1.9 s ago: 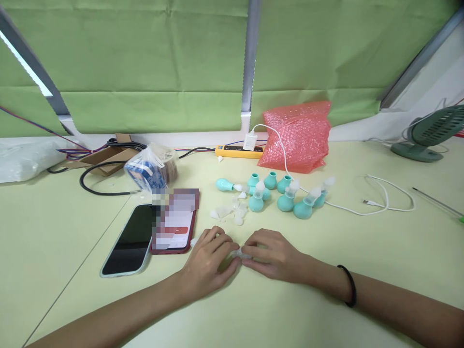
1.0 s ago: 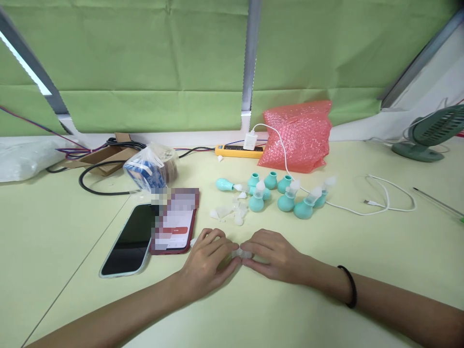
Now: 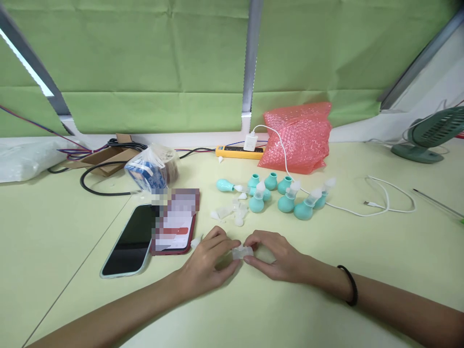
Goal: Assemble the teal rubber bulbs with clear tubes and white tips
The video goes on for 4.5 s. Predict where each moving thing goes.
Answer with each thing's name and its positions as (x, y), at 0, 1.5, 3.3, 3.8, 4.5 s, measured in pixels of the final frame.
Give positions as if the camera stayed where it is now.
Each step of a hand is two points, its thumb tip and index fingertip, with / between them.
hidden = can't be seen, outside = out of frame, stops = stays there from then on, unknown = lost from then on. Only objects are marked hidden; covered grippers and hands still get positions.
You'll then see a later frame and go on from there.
clear plastic tube: (242, 252) (244, 259) (245, 255) (239, 253) (233, 238)
teal rubber bulb: (271, 182) (271, 182) hidden (277, 152) (254, 243)
left hand: (238, 260)/(244, 246) (240, 266)/(244, 258) (239, 261)/(247, 254) (233, 260)/(242, 249) (225, 245)/(232, 235)

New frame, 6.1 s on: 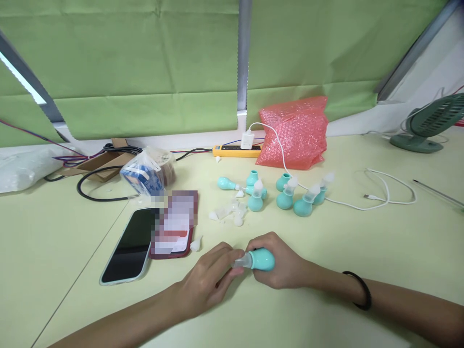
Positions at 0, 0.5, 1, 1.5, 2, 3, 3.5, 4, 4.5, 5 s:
clear plastic tube: (243, 261) (244, 263) (244, 263) (245, 264) (245, 263) (247, 271) (240, 264) (239, 266) (241, 257) (245, 230)
teal rubber bulb: (262, 259) (263, 259) (263, 259) (264, 260) (264, 261) (264, 265) (261, 261) (261, 265) (261, 257) (265, 239)
left hand: (239, 272)/(249, 258) (239, 272)/(252, 260) (239, 275)/(252, 265) (237, 276)/(253, 265) (235, 275)/(253, 271) (239, 285)/(252, 280) (243, 274)/(241, 234) (247, 279)/(241, 235) (251, 272)/(250, 228) (232, 256)/(240, 225)
right hand: (261, 272)/(259, 271) (262, 273)/(256, 272) (263, 274)/(254, 272) (263, 275)/(253, 272) (263, 275)/(256, 272) (263, 283)/(255, 281) (248, 287)/(247, 275) (245, 287)/(247, 276) (245, 275)/(245, 266) (248, 244)/(257, 247)

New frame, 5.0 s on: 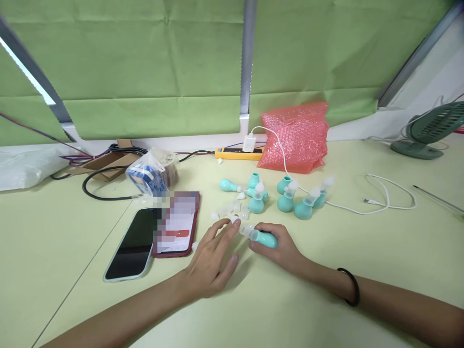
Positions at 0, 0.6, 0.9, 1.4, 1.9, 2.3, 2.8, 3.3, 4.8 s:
clear plastic tube: (246, 230) (246, 235) (246, 237) (245, 241) (245, 246) (244, 252) (246, 254) (244, 248) (246, 255)
teal rubber bulb: (266, 239) (264, 242) (263, 244) (264, 248) (263, 252) (265, 257) (266, 257) (263, 255) (262, 261)
white silicone tip: (236, 220) (236, 229) (235, 231) (234, 236) (232, 243) (231, 251) (232, 251) (231, 244) (231, 251)
left hand: (234, 254)/(242, 224) (231, 255)/(247, 239) (226, 252)/(242, 241) (229, 242)/(235, 229) (235, 247)/(241, 238) (237, 255)/(238, 259) (236, 253)/(236, 266) (232, 247)/(241, 258) (236, 254)/(248, 253)
right hand: (250, 243)/(258, 246) (248, 246)/(254, 248) (249, 249)/(255, 251) (249, 251)/(254, 252) (251, 256)/(251, 255) (251, 261)/(249, 258) (252, 262)/(249, 257) (246, 261)/(250, 256) (244, 267)/(249, 264)

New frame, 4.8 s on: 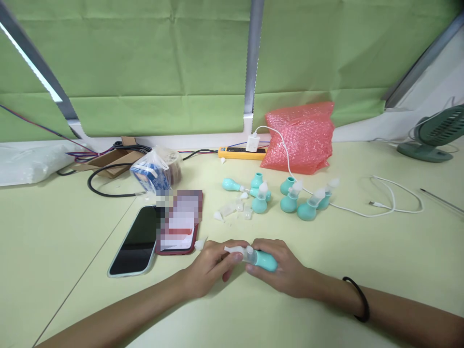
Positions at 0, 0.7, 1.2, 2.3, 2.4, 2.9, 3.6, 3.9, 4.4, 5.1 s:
clear plastic tube: (249, 255) (247, 253) (256, 246) (276, 210) stops
teal rubber bulb: (266, 261) (266, 257) (268, 252) (271, 219) stops
white silicone tip: (235, 250) (234, 252) (247, 240) (279, 203) stops
clear plastic tube: (247, 215) (247, 215) (247, 215) (247, 215) (247, 215) (244, 217) (239, 220) (241, 229) (246, 246) (248, 248)
left hand: (240, 253)/(251, 253) (237, 257)/(242, 246) (230, 250)/(242, 227) (235, 253)/(242, 256) (236, 253)/(244, 254) (237, 256)/(246, 258) (237, 254)/(248, 256) (232, 251)/(244, 252) (236, 252)/(241, 256) (238, 254)/(240, 250)
right hand: (247, 267)/(253, 264) (250, 264)/(247, 255) (254, 251)/(255, 245) (246, 254)/(234, 235) (245, 254)/(235, 234) (245, 257)/(234, 235) (240, 264)/(232, 241) (250, 245)/(237, 246) (247, 254)/(244, 242) (246, 259)/(245, 238)

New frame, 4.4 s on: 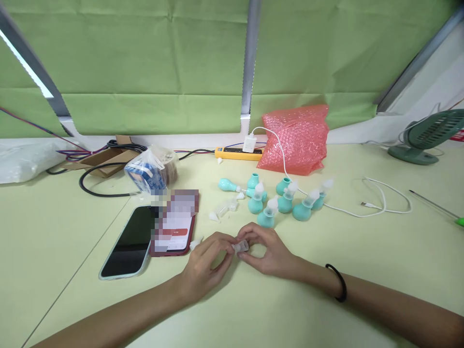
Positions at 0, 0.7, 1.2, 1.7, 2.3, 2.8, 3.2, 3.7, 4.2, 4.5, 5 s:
left hand: (231, 253)/(236, 257) (233, 255)/(235, 251) (236, 254)/(236, 251) (234, 254)/(237, 252) (231, 261)/(243, 257) (228, 259)/(244, 256) (228, 259)/(243, 259) (227, 259)/(243, 259) (230, 260)/(244, 255) (238, 254)/(239, 238) (243, 258)/(243, 252)
right hand: (242, 255)/(239, 243) (241, 260)/(240, 239) (240, 259)/(239, 243) (240, 258)/(240, 238) (242, 255)/(242, 238) (241, 256)/(241, 241) (241, 257)/(241, 241) (241, 257)/(241, 241) (242, 245)/(242, 236) (241, 253)/(241, 249) (244, 257)/(239, 255)

